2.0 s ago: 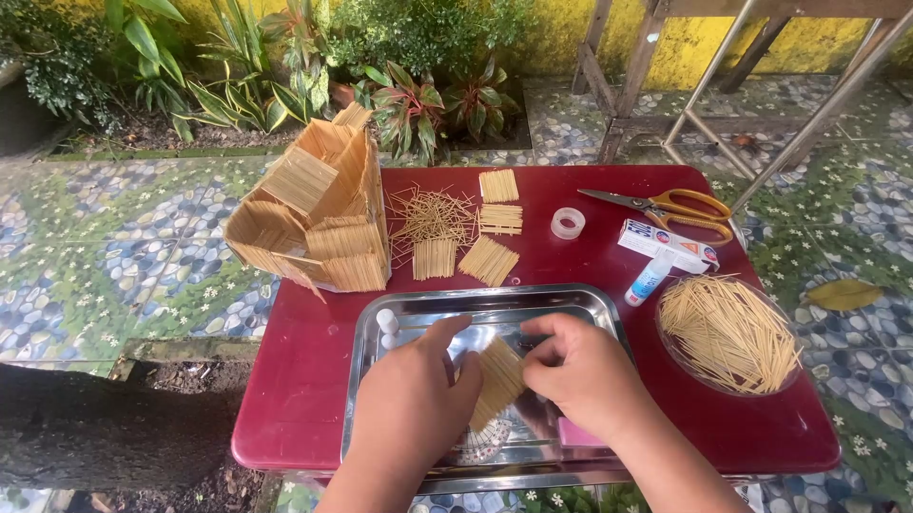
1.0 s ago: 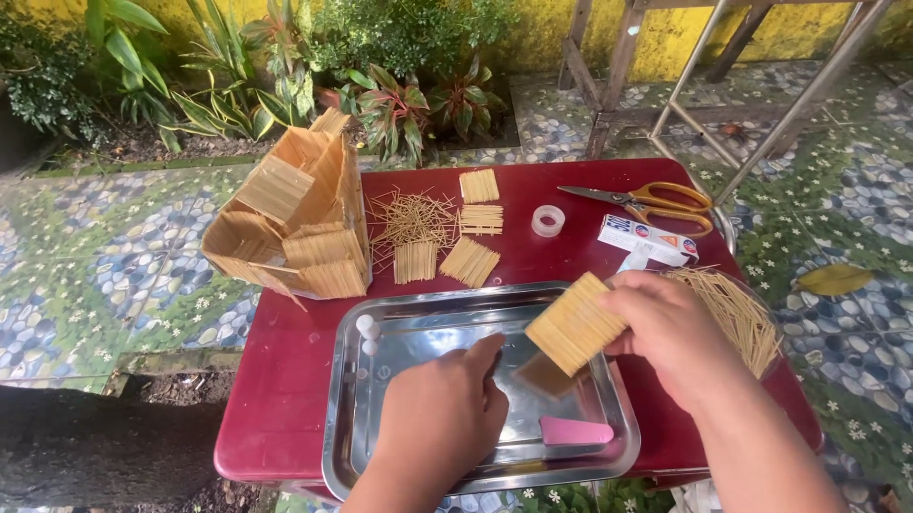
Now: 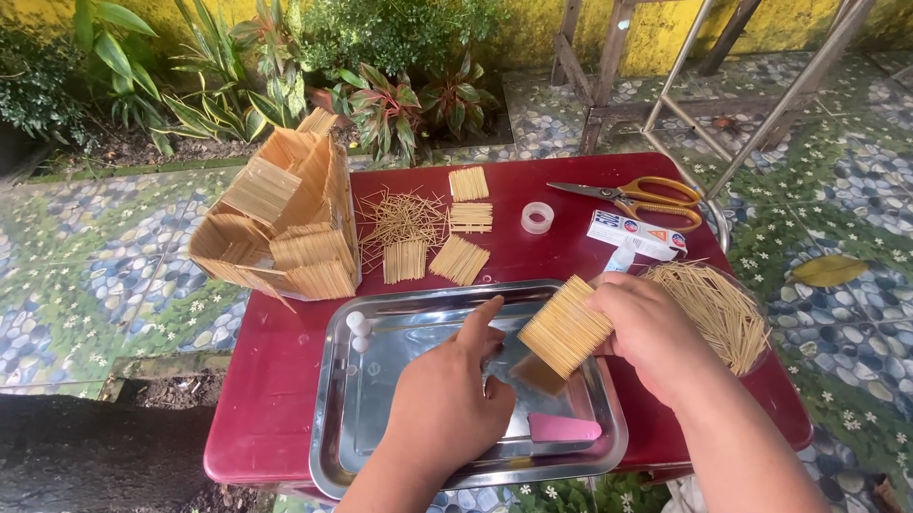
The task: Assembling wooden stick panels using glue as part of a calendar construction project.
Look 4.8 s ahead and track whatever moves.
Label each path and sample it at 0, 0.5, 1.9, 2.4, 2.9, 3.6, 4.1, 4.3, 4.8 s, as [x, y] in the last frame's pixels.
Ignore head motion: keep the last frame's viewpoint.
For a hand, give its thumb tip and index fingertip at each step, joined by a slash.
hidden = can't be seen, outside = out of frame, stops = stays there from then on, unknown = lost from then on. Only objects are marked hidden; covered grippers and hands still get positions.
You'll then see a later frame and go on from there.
square wooden stick panel: [568, 326] [562, 327] [492, 399] [471, 392] stops
left hand: [491, 389]/[496, 301] [452, 364]/[459, 300] [407, 431]/[405, 340] [435, 398]/[443, 346] [445, 408]/[458, 329] [451, 402]/[459, 342] [463, 417]/[435, 443] [459, 417]/[467, 357] [461, 420]/[436, 440]
right hand: [592, 297]/[582, 305] [590, 300]/[575, 311] [476, 418]/[494, 364] [480, 418]/[490, 396] [483, 418]/[470, 359] [474, 405]/[479, 357] [475, 411]/[479, 354] [477, 412]/[476, 365] [473, 411]/[478, 355]

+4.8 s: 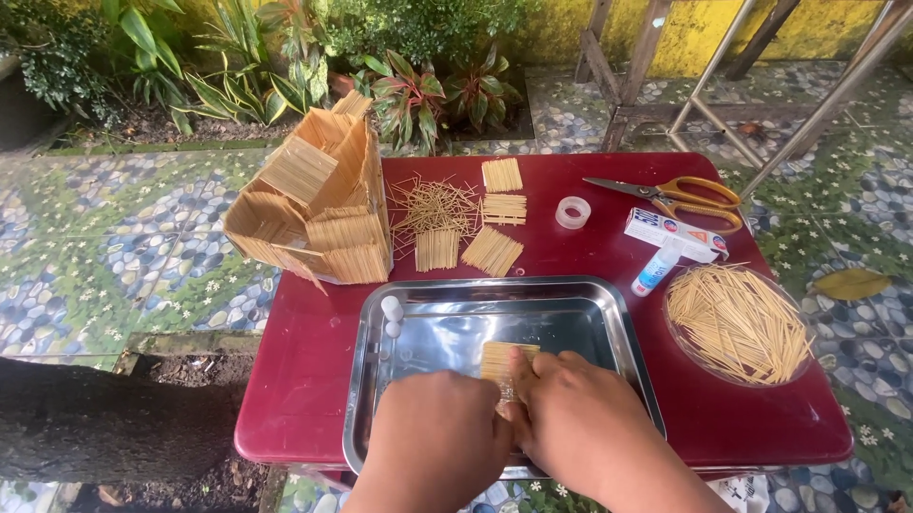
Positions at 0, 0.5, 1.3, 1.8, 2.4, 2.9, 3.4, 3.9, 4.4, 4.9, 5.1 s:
left hand: [498, 412]/[471, 431] [488, 439]/[484, 438] [489, 412]/[493, 345] [485, 421]/[495, 351] [489, 421]/[499, 363] [483, 427]/[499, 364] [486, 455]/[496, 391] [484, 442]/[491, 384] [471, 424]/[491, 352] [482, 406]/[494, 341] [479, 415]/[493, 354]
right hand: [509, 404]/[512, 348] [509, 405]/[514, 344] [502, 389]/[526, 377] [503, 381]/[521, 368] [504, 385]/[528, 372] [507, 387]/[525, 366] [502, 398]/[516, 348] [509, 401]/[519, 350] [508, 381]/[528, 370] [510, 395]/[517, 381] [503, 364]/[502, 384]

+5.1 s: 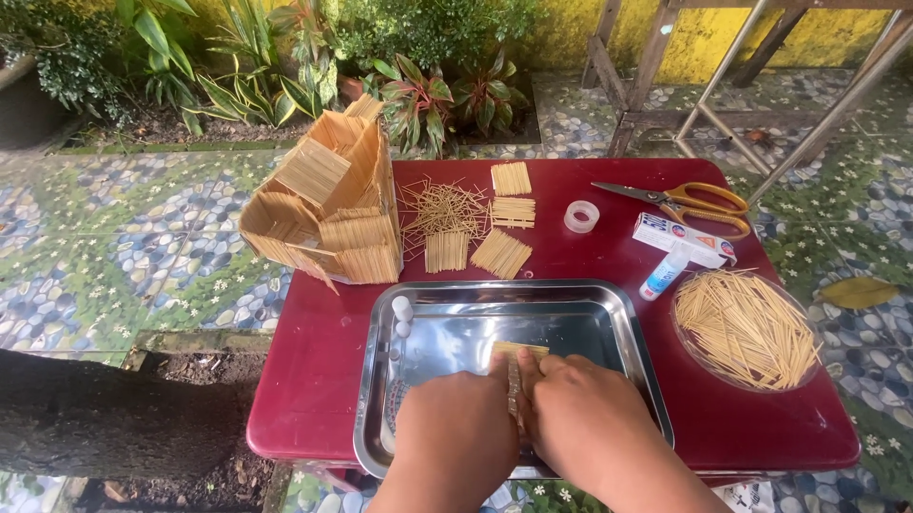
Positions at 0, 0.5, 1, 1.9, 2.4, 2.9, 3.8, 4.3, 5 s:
left hand: [487, 415]/[501, 356] [483, 420]/[499, 346] [481, 411]/[485, 346] [483, 418]/[486, 351] [482, 406]/[486, 342] [478, 402]/[483, 336] [483, 450]/[492, 389] [483, 424]/[489, 367] [470, 422]/[485, 366]
right hand: [511, 365]/[509, 385] [545, 388]/[520, 366] [524, 418]/[497, 359] [517, 415]/[495, 352] [521, 420]/[491, 350] [526, 414]/[493, 350] [503, 411]/[503, 352] [514, 415]/[499, 357] [504, 418]/[500, 358]

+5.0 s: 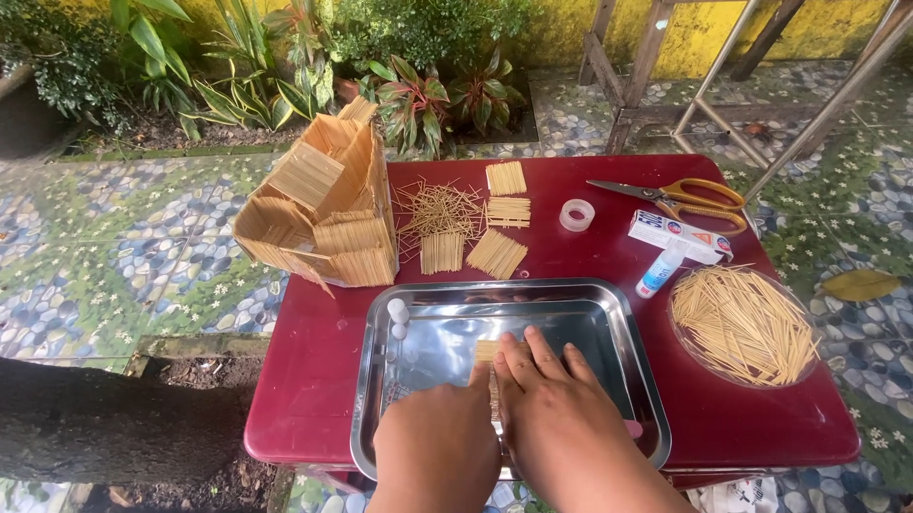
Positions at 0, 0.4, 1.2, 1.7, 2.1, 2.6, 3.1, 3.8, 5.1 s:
left hand: [466, 423]/[481, 366] [480, 407]/[481, 344] [475, 408]/[483, 341] [476, 414]/[486, 365] [479, 419]/[484, 361] [477, 407]/[483, 343] [476, 452]/[483, 386] [457, 438]/[476, 366] [483, 439]/[489, 402]
right hand: [500, 418]/[496, 358] [509, 427]/[484, 353] [522, 428]/[487, 350] [509, 414]/[487, 361] [505, 413]/[490, 354] [504, 423]/[487, 355] [502, 417]/[502, 354] [517, 414]/[501, 359] [503, 411]/[501, 356]

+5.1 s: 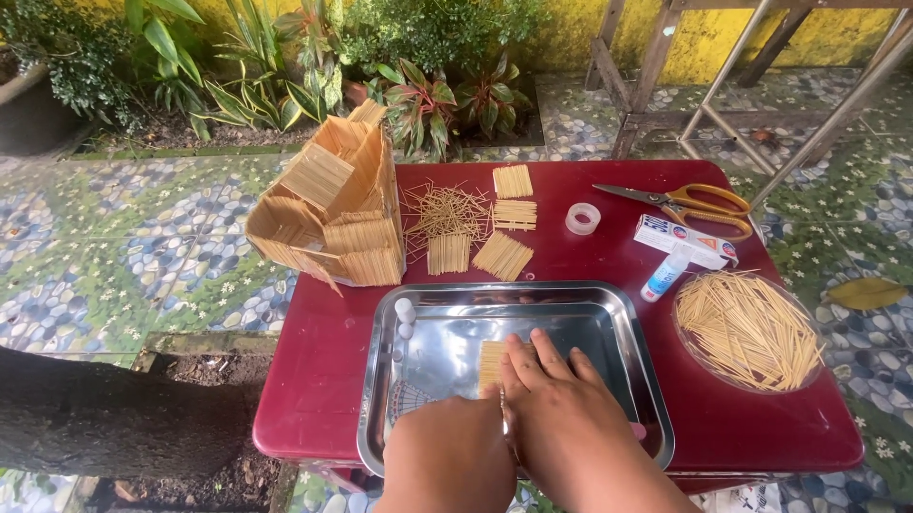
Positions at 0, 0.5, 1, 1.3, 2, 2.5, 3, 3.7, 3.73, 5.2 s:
left hand: [486, 439]/[492, 402] [482, 401]/[486, 344] [483, 432]/[497, 374] [485, 411]/[488, 346] [484, 419]/[487, 360] [476, 427]/[484, 384] [475, 421]/[491, 401] [466, 446]/[494, 425] [468, 448]/[490, 432] [461, 454]/[462, 455]
right hand: [506, 411]/[505, 357] [515, 434]/[491, 349] [520, 414]/[504, 360] [504, 426]/[492, 348] [503, 428]/[495, 358] [513, 410]/[503, 358] [518, 419]/[506, 360] [513, 409]/[507, 357] [512, 414]/[506, 357] [538, 419]/[507, 355]

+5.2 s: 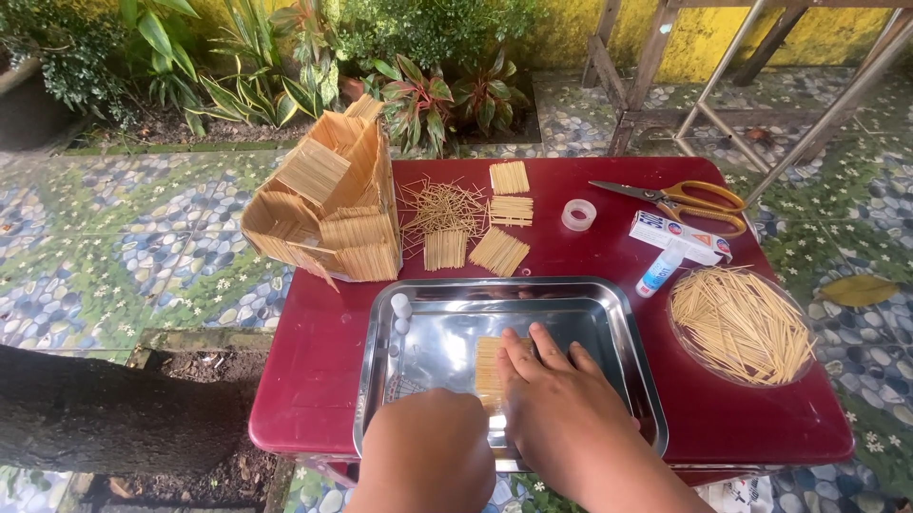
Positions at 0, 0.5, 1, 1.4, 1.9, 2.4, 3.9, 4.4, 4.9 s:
left hand: [456, 447]/[457, 448] [458, 435]/[461, 443] [459, 434]/[468, 436] [460, 421]/[460, 433] [511, 386]/[508, 325] [520, 412]/[503, 341] [473, 358]/[472, 350] [482, 363]/[477, 338] [484, 359]/[467, 330]
right hand: [533, 413]/[503, 349] [504, 403]/[506, 358] [498, 404]/[502, 356] [505, 407]/[505, 357] [557, 348]/[549, 332] [570, 337]/[558, 324] [689, 282]/[695, 250] [650, 287]/[655, 274] [658, 271]/[656, 274]

